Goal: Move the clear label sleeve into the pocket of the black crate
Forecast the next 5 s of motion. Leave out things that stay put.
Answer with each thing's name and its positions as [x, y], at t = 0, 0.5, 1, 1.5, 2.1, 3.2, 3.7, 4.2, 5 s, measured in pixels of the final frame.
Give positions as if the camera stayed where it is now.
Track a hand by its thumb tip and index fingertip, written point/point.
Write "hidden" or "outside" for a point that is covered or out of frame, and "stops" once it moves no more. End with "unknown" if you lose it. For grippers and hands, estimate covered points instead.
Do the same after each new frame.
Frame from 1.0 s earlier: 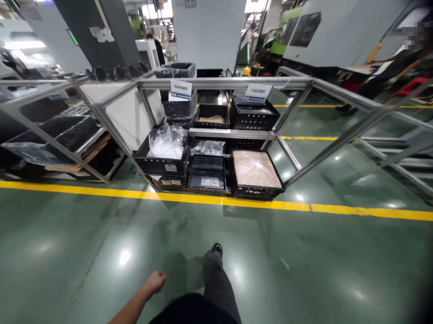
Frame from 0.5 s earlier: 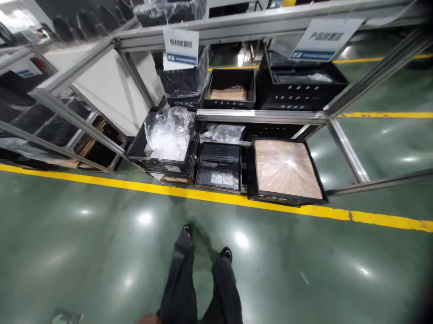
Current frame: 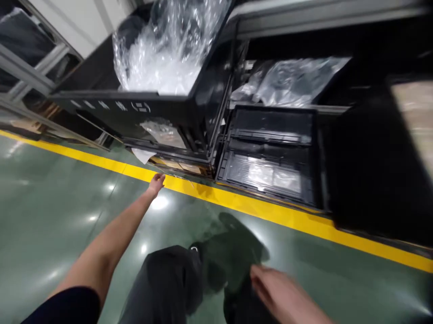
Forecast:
clear plastic label sleeve: [173, 165] [173, 165] [174, 163] [172, 164] [171, 164] [169, 165] [163, 168] [166, 177] [275, 204]
left hand: [165, 173]/[167, 177] [168, 166]/[168, 165] [169, 165]/[170, 166] [176, 166]/[177, 167] [173, 167]/[174, 168] [166, 172]/[167, 173] [164, 175]/[166, 176] [168, 185]/[170, 187] [272, 210]/[271, 206]
right hand: [253, 286]/[254, 292] [220, 240]/[220, 244] unknown

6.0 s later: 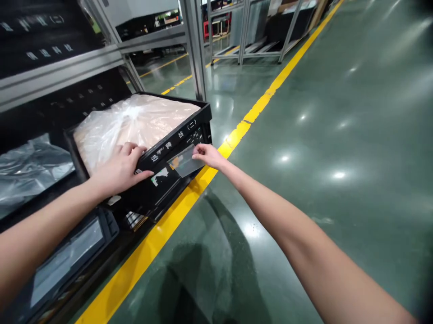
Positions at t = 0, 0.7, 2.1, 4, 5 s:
clear plastic label sleeve: [187, 162] [187, 154] [191, 147] stops
left hand: [152, 169]/[148, 149] [170, 172]/[184, 161] [173, 157]/[184, 145] [169, 156]/[175, 156] [169, 159]/[186, 155]
right hand: [192, 158]/[195, 156] [191, 146]/[196, 150] [189, 143]/[179, 159] [181, 140]/[177, 157] [191, 150]/[193, 165]

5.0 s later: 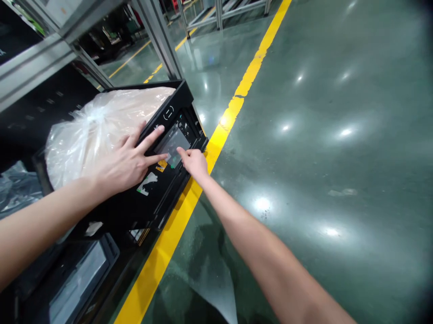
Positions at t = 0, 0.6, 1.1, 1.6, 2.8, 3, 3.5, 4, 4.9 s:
left hand: [149, 165]/[169, 155] [163, 167]/[178, 154] [166, 166]/[175, 154] [168, 165]/[177, 152] [163, 162]/[183, 149] [169, 162]/[184, 144] [167, 162]/[182, 144] [170, 162]/[184, 144] [161, 140]/[158, 112]
right hand: [176, 146]/[183, 163] [167, 147]/[185, 152] [187, 126]/[201, 129] [175, 143]/[188, 135] [179, 166]/[175, 163] [170, 172]/[174, 153] [165, 178]/[171, 153] [166, 178]/[170, 156] [166, 153]/[165, 168]

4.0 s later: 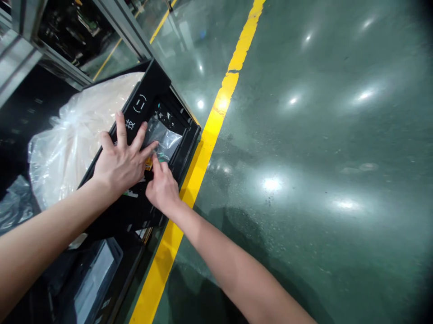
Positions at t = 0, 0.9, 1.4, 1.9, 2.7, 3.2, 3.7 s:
clear plastic label sleeve: [163, 140] [158, 140] [157, 141] [157, 140] [154, 142] stops
left hand: [151, 160]/[165, 138] [135, 138]/[127, 106] [134, 140]/[127, 105] [133, 139]/[127, 106] [133, 142]/[127, 108] [132, 141]/[128, 108] [137, 147]/[126, 106]
right hand: [154, 177]/[156, 153] [151, 151]/[151, 166] [154, 152]/[147, 167] [155, 147]/[150, 162] [168, 128]/[167, 135] [166, 128]/[172, 132] [154, 121]/[167, 116]

